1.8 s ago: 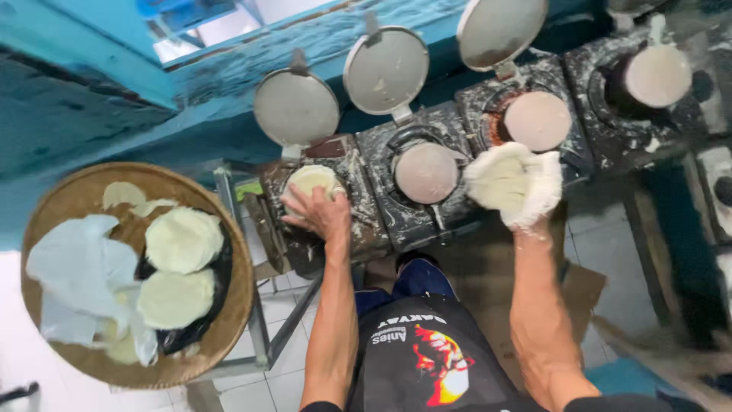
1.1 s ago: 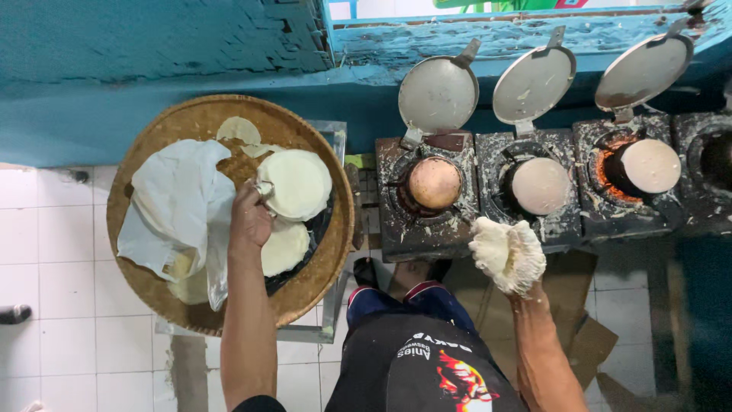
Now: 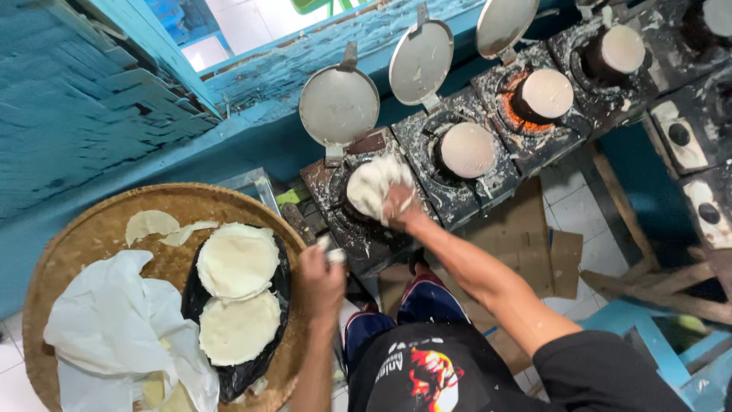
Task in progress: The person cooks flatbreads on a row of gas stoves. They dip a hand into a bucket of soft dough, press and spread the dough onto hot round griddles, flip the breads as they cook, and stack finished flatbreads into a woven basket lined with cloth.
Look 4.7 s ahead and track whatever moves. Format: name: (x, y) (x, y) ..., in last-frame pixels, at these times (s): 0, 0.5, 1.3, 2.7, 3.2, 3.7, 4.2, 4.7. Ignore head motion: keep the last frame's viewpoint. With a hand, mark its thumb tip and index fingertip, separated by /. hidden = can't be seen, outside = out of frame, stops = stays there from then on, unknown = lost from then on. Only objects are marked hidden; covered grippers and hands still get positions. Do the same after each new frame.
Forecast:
lump of soft white dough: (377, 185) (377, 181) (418, 139) (679, 294) outside outside outside outside
left hand: (333, 258)/(322, 243) (366, 253)/(356, 223) (363, 254)/(354, 218) (573, 235)/(575, 226) outside outside outside outside
right hand: (366, 208)/(365, 199) (364, 198)/(360, 185) (396, 153)/(401, 144) (717, 300)/(677, 270) outside outside outside outside

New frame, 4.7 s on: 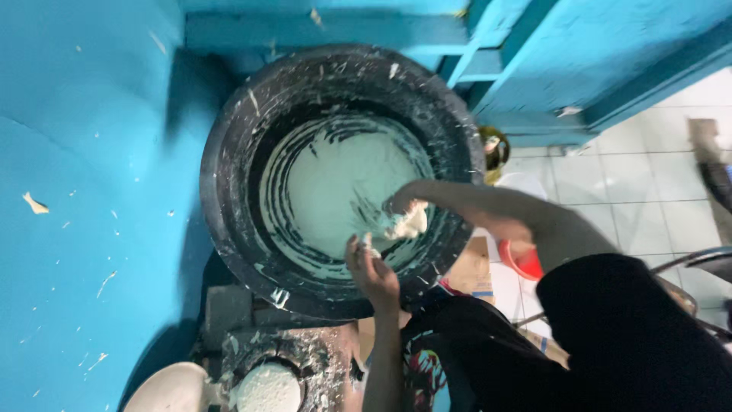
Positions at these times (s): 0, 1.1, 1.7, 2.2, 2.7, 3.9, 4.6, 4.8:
lump of soft white dough: (400, 217) (372, 179) (389, 182) (387, 188) (289, 342) (285, 404) outside (257, 389)
stack of thin flatbreads: (270, 390) (270, 390) (270, 390) (352, 367) outside outside stops
left hand: (373, 252)/(367, 239) (227, 402)/(228, 402) (230, 395)/(225, 400) (344, 387)/(331, 377) outside outside outside outside
right hand: (397, 216)/(394, 216) (370, 163)/(358, 177) (378, 169)/(362, 179) (388, 179)/(373, 192) (285, 362)/(279, 350) outside outside outside

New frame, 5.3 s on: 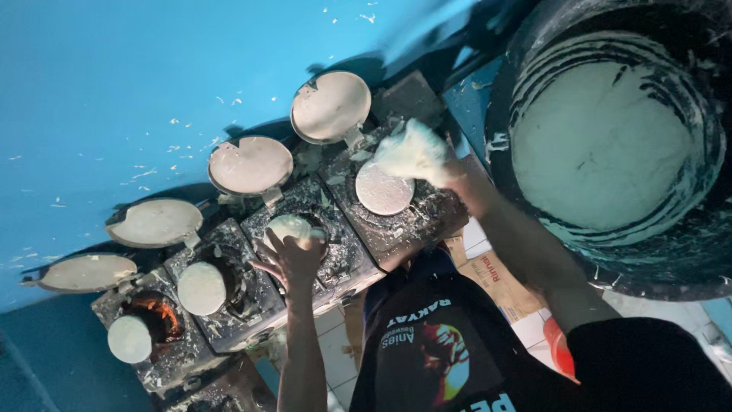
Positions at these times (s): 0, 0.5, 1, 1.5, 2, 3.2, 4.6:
lump of soft white dough: (411, 178) (439, 184) (362, 232) (297, 250) (307, 233) (322, 185) (314, 309)
stack of thin flatbreads: (293, 233) (290, 240) (210, 251) (195, 290) stops
left hand: (315, 237)/(288, 237) (321, 251)/(298, 243) (204, 261)/(204, 253) (219, 303)/(212, 291) (228, 311)/(212, 292) (231, 312)/(214, 292) (224, 306)/(218, 290)

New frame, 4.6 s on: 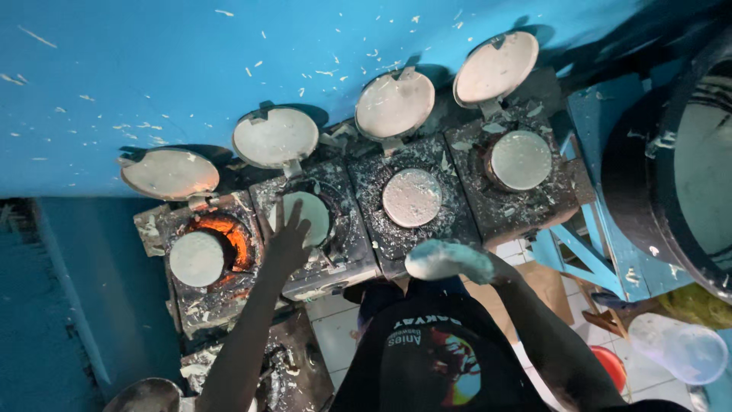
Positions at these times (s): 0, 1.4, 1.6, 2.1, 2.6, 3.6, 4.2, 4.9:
lump of soft white dough: (448, 261) (463, 213) (462, 216) (478, 218) (486, 219) (443, 218) (282, 218) (300, 222)
stack of thin flatbreads: (300, 219) (300, 219) (302, 220) (302, 216) (300, 218) (264, 236) (213, 408) (217, 409)
left hand: (310, 247)/(306, 229) (300, 207)/(258, 187) (291, 198)/(262, 205) (293, 195)/(263, 198) (297, 203)/(268, 210) (266, 261)/(265, 249) (231, 409)/(220, 401) outside
right hand: (445, 245)/(417, 252) (465, 207)/(433, 197) (466, 213)/(429, 207) (481, 223)/(451, 218) (488, 201)/(451, 204) (444, 215)/(424, 205) (267, 232)/(259, 218) (289, 245)/(288, 229)

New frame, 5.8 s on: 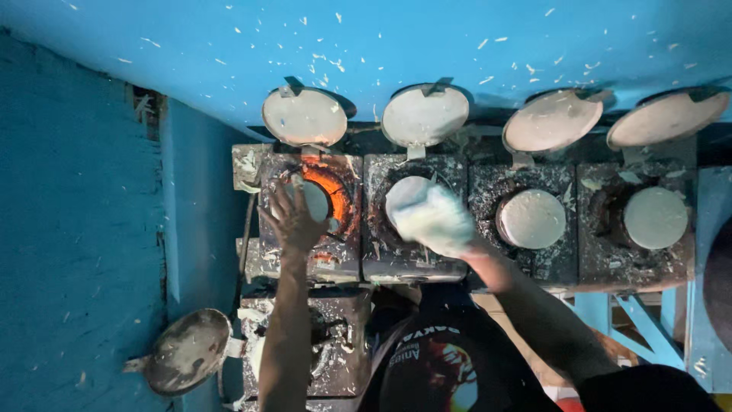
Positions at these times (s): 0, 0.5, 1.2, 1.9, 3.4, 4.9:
lump of soft white dough: (432, 217) (446, 213) (426, 220) (285, 198) (287, 199) (263, 356)
stack of thin flatbreads: (263, 358) (263, 358) (263, 358) (263, 358) (263, 358) outside
thin round flatbread: (303, 203) (303, 203) (293, 205) (271, 358) hidden hidden
left hand: (328, 220)/(294, 183) (303, 225)/(296, 212) (291, 230)/(286, 214) (296, 376)/(283, 365) (306, 347)/(274, 353) outside
right hand: (445, 187)/(414, 205) (463, 195)/(421, 201) (430, 206)/(408, 202) (275, 214)/(261, 204) (294, 193)/(278, 180) (267, 377)/(252, 364)

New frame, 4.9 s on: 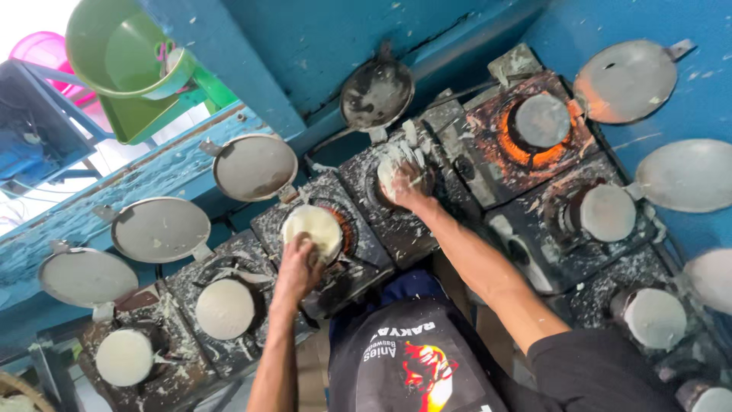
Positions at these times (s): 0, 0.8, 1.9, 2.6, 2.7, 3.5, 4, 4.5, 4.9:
lump of soft white dough: (401, 172) (408, 170) (384, 220) (314, 229) (308, 240) (306, 238) (333, 209) (344, 254) (288, 298)
stack of thin flatbreads: (312, 232) (312, 235) (186, 260) (221, 309) (221, 309) (224, 304) (223, 304) (219, 302) (66, 348)
left hand: (321, 260)/(316, 246) (334, 251)/(323, 245) (200, 292)/(190, 278) (254, 332)/(232, 318) (261, 321)/(237, 310) (243, 323)/(230, 308) (237, 328)/(225, 311) (235, 314)/(222, 305) (82, 372)/(76, 354)
right hand: (385, 185)/(386, 167) (399, 177)/(401, 176) (374, 234)/(366, 227) (305, 241)/(303, 225) (294, 261)/(290, 244) (293, 259)/(295, 237) (333, 182)/(311, 195) (348, 217)/(321, 236) (270, 286)/(263, 285)

